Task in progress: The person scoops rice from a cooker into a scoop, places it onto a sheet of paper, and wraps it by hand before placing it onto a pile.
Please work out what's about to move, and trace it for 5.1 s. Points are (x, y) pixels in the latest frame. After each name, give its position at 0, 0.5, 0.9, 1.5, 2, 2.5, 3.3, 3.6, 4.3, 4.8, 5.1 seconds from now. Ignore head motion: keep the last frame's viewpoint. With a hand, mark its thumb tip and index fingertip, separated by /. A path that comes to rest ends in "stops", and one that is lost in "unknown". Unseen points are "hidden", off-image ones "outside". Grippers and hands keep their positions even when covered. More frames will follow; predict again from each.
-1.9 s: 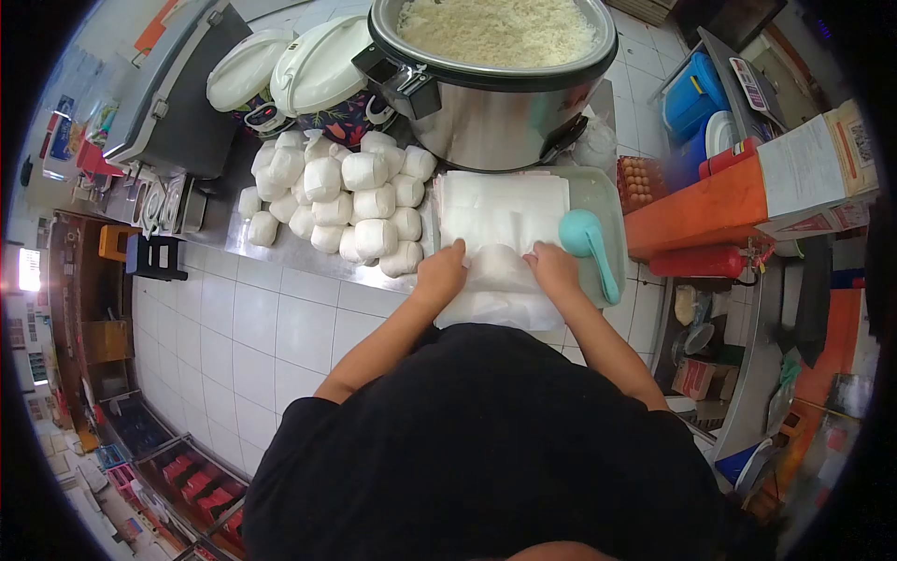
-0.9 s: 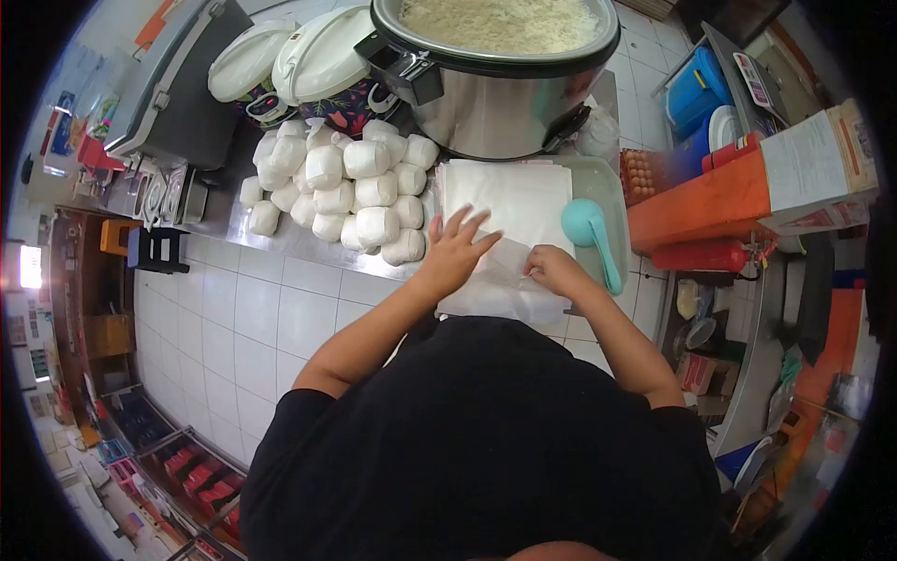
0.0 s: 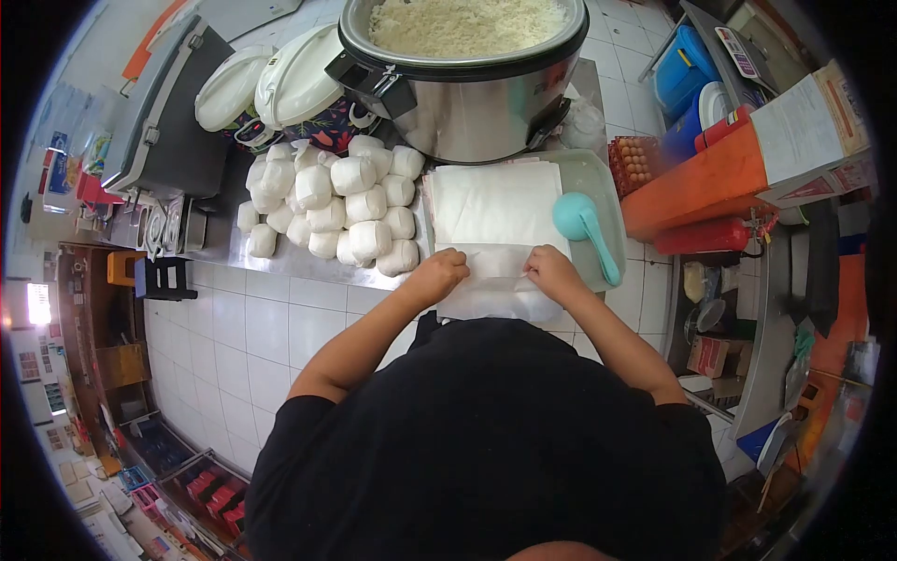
teal plastic rice scoop: (580, 224) (580, 224) (580, 224) (580, 224) (580, 224) (580, 224) (580, 224) (580, 224) (581, 224) (574, 217) (620, 170)
white paper rice wrap: (496, 264) (494, 261) (495, 262) (498, 263) (506, 245) (531, 289) (490, 238) (325, 230) (281, 253) stops
left hand: (460, 278)/(462, 275) (470, 279)/(468, 267) (472, 266)/(463, 264) (481, 269)/(493, 240) (506, 266)/(506, 251) (537, 305)/(556, 234) (476, 267)/(471, 218) (310, 242)/(312, 226) (271, 240)/(262, 249) (469, 283)/(483, 250) (474, 282)/(483, 242)
right hand: (530, 273)/(530, 272) (520, 277)/(521, 267) (520, 265)/(526, 252) (522, 261)/(525, 259) (498, 241)/(516, 232) (526, 292)/(504, 278) (487, 225)/(468, 223) (309, 240)/(312, 216) (571, 240)/(579, 245) (574, 229)/(592, 209) (611, 186)/(627, 172)

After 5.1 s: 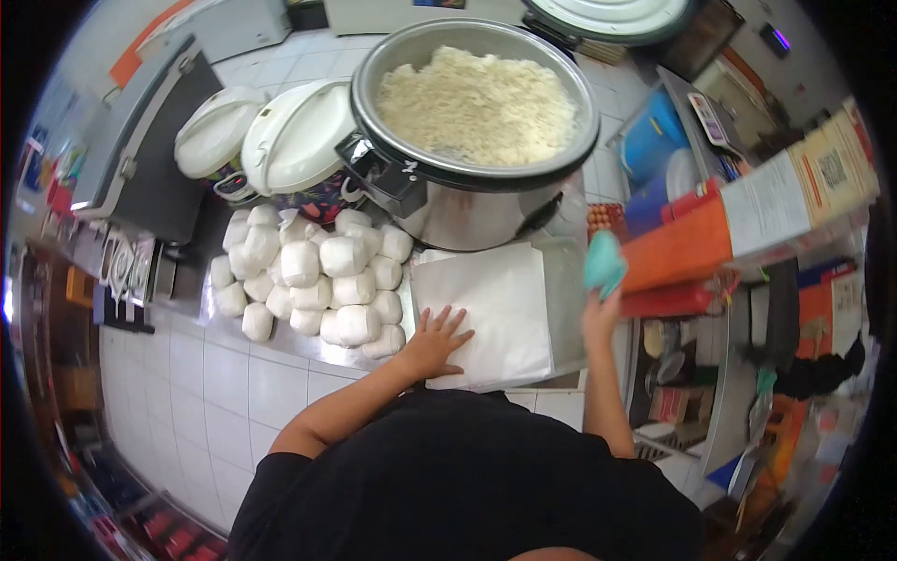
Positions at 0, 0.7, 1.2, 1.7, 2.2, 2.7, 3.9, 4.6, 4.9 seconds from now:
teal plastic rice scoop: (604, 264) (412, 99) (459, 163) (470, 113) (469, 171) (461, 149) (518, 313) (524, 313) (568, 301)
round mound of rice: hidden hidden hidden hidden hidden (454, 161) hidden (497, 314) (497, 314)
left hand: (462, 369)/(471, 331) (423, 190)/(381, 124) (428, 187)/(387, 121) (426, 195)/(386, 128) (425, 191)/(391, 131) (424, 192)/(390, 133) (447, 400)/(454, 367) (439, 393)/(442, 365) (434, 390)/(443, 372)
right hand: (597, 282)/(612, 268) (442, 88)/(441, 90) (471, 168)/(493, 172) (505, 104)/(506, 109) (498, 170)/(516, 169) (499, 146)/(519, 147) (525, 338)/(538, 324) (533, 338)/(544, 316) (581, 321)/(594, 305)

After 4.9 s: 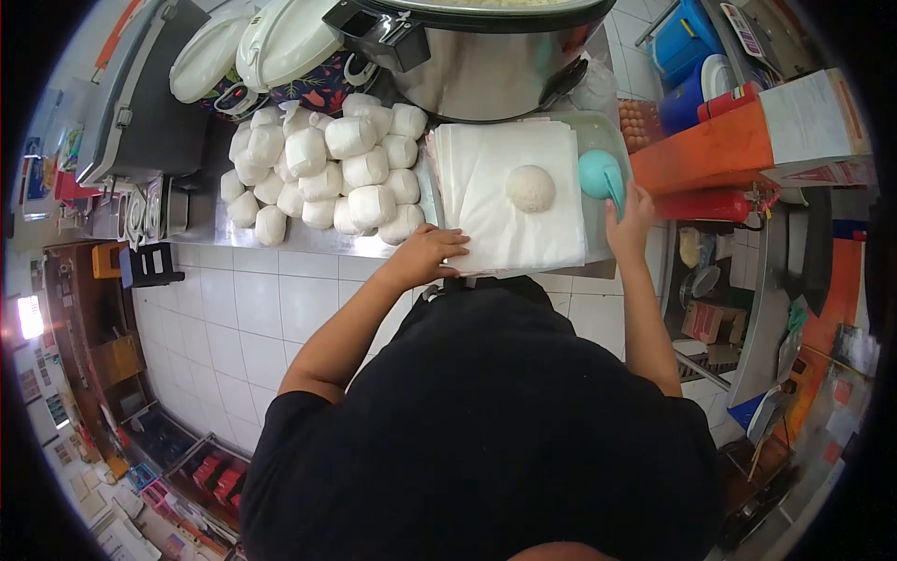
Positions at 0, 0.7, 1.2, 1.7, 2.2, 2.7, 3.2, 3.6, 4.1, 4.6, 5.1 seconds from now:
teal plastic rice scoop: (601, 175) (606, 175) (606, 175) (565, 183) (517, 193) (589, 183) (602, 158) stops
white paper rice wrap: (516, 203) (525, 193) (534, 197) (519, 207) (519, 207) (519, 207) (519, 207) (519, 205) (520, 203) (524, 202) (513, 178)
left hand: (457, 274)/(466, 253) (470, 175)/(469, 177) (487, 241)/(489, 224) (537, 139)/(544, 128) (541, 154)/(547, 147) (495, 192)/(494, 169) (446, 276)/(469, 250) (453, 272)/(465, 252) (454, 270)/(461, 260) (468, 244)/(467, 244) (455, 164)/(451, 165)
right hand: (617, 199)/(630, 182) (576, 210)/(573, 193) (579, 218)/(579, 201) (583, 204)/(598, 179) (538, 214)/(543, 180) (602, 208)/(618, 179) (533, 252)/(533, 230) (534, 252)/(534, 234) (533, 251)/(533, 234) (545, 255)/(545, 238) (550, 175)/(555, 180)

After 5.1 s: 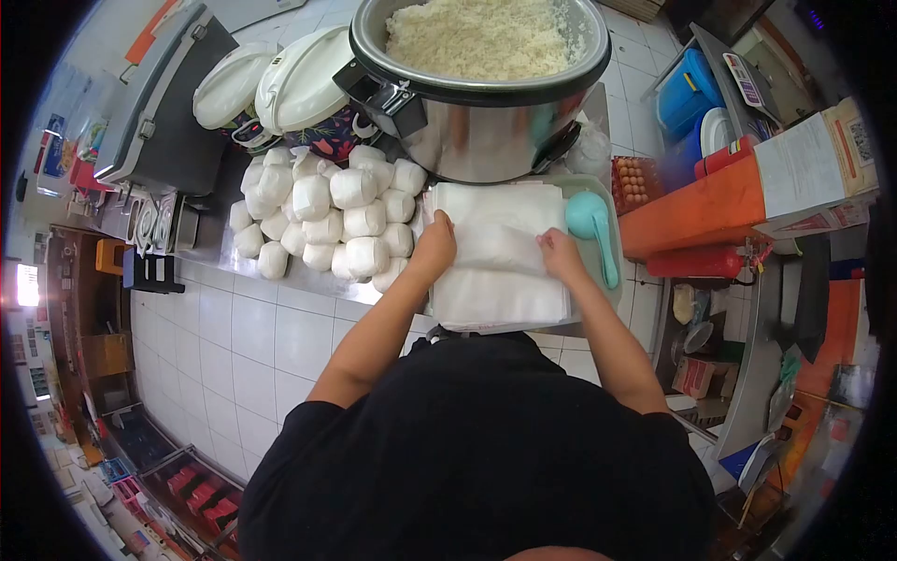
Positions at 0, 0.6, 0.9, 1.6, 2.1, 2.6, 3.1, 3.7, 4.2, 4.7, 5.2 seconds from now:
teal plastic rice scoop: (590, 222) (590, 222) (590, 222) (590, 222) (590, 222) (590, 222) (590, 222) (590, 222) (590, 222) (590, 222) outside
white paper rice wrap: (498, 241) (502, 252) (493, 264) (499, 283) (499, 276) (501, 278) (508, 270) (316, 310) (280, 253) (239, 213) (239, 213)
left hand: (448, 223)/(444, 223) (494, 317)/(505, 290) (497, 310)/(506, 283) (471, 291)/(473, 286) (475, 266)/(469, 244) (472, 278)/(475, 257) (503, 283)/(498, 265) (338, 301)/(279, 254) (274, 253)/(291, 241) (235, 208)/(230, 213) (244, 144)/(245, 125)
right hand: (538, 237)/(543, 242) (527, 247)/(525, 212) (517, 283)/(518, 274) (526, 300)/(522, 295) (525, 269)/(532, 255) (522, 280)/(526, 280) (503, 267)/(511, 263) (324, 297)/(326, 297) (309, 236)/(314, 222) (581, 264)/(609, 238) outside

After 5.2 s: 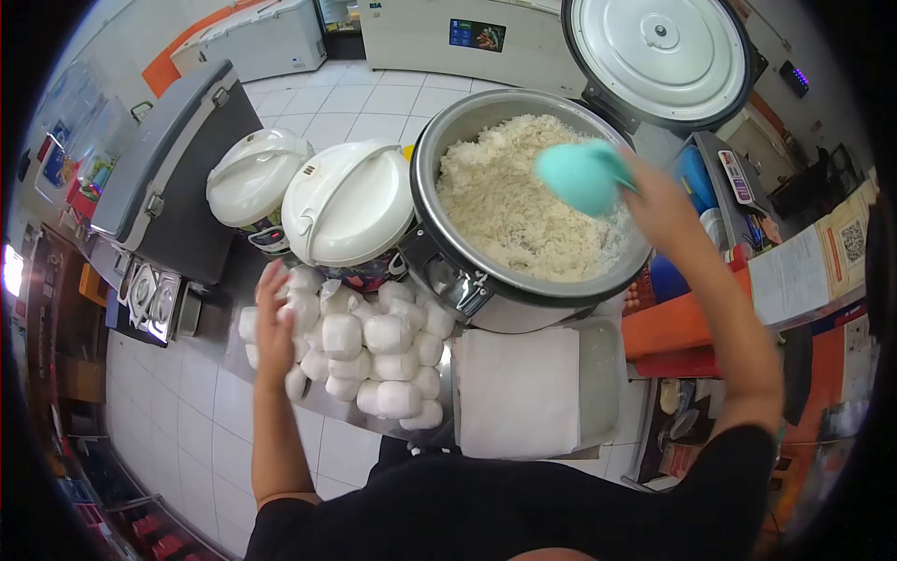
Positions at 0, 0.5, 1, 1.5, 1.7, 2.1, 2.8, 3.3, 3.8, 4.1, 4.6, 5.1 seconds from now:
teal plastic rice scoop: (583, 175) (525, 183) (505, 264) (516, 214) (518, 246) (490, 254) (524, 239) (549, 389) (527, 390) (593, 369) stops
round mound of rice: hidden hidden hidden hidden hidden (479, 272) (513, 242) (539, 389) (526, 392) (518, 393) stops
left hand: (294, 306)/(287, 271) (490, 315)/(438, 230) (484, 307)/(451, 258) (485, 315)/(447, 253) (485, 311)/(450, 251) (485, 311)/(453, 255) (483, 309)/(450, 249) (499, 439)/(485, 407) (486, 467)/(485, 445) (468, 463)/(475, 441) (472, 453)/(473, 439) (489, 459)/(484, 432)
right hand: (628, 186)/(624, 155) (553, 177)/(558, 181) (536, 266)/(557, 268) (548, 205)/(548, 204) (551, 243)/(562, 246) (521, 255)/(542, 266) (565, 249)/(579, 256) (572, 401)/(564, 409) (545, 417)/(554, 391) (586, 400)/(618, 378) (537, 452)/(539, 435) (534, 423)/(534, 417)

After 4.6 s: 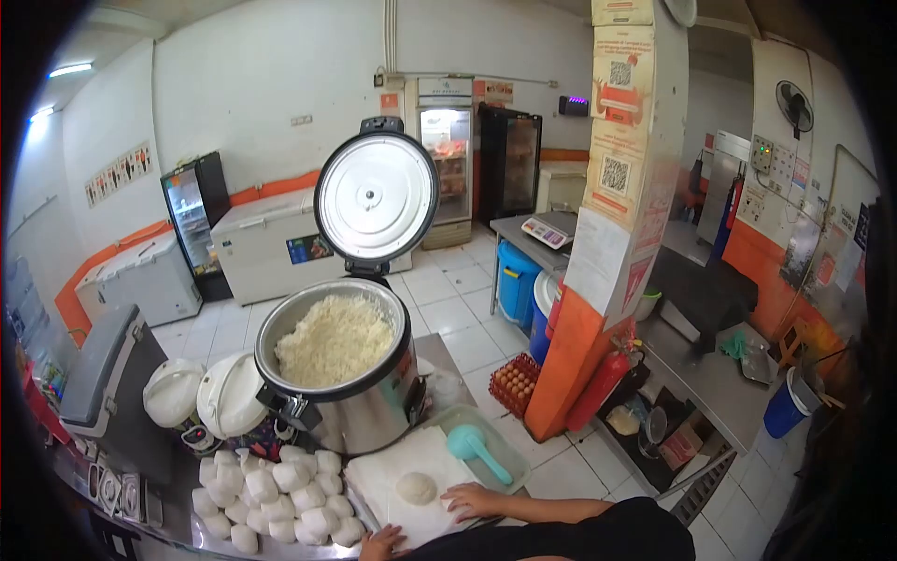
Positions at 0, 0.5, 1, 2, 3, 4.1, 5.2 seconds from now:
white paper rice wrap: (412, 487) (414, 485) (411, 480) (413, 501) (416, 498) (410, 500) (305, 492)
left hand: (407, 546)/(403, 536) (415, 540)/(400, 523) (384, 484)/(381, 489) (426, 528)/(427, 508) (400, 504)/(392, 496) (416, 506)/(407, 496) (317, 498)/(315, 491)
right hand: (458, 521)/(451, 508) (445, 504)/(445, 501) (432, 462)/(443, 470) (443, 501)/(439, 497) (433, 487)/(435, 477) (400, 490)/(406, 484) (329, 480)/(326, 472)

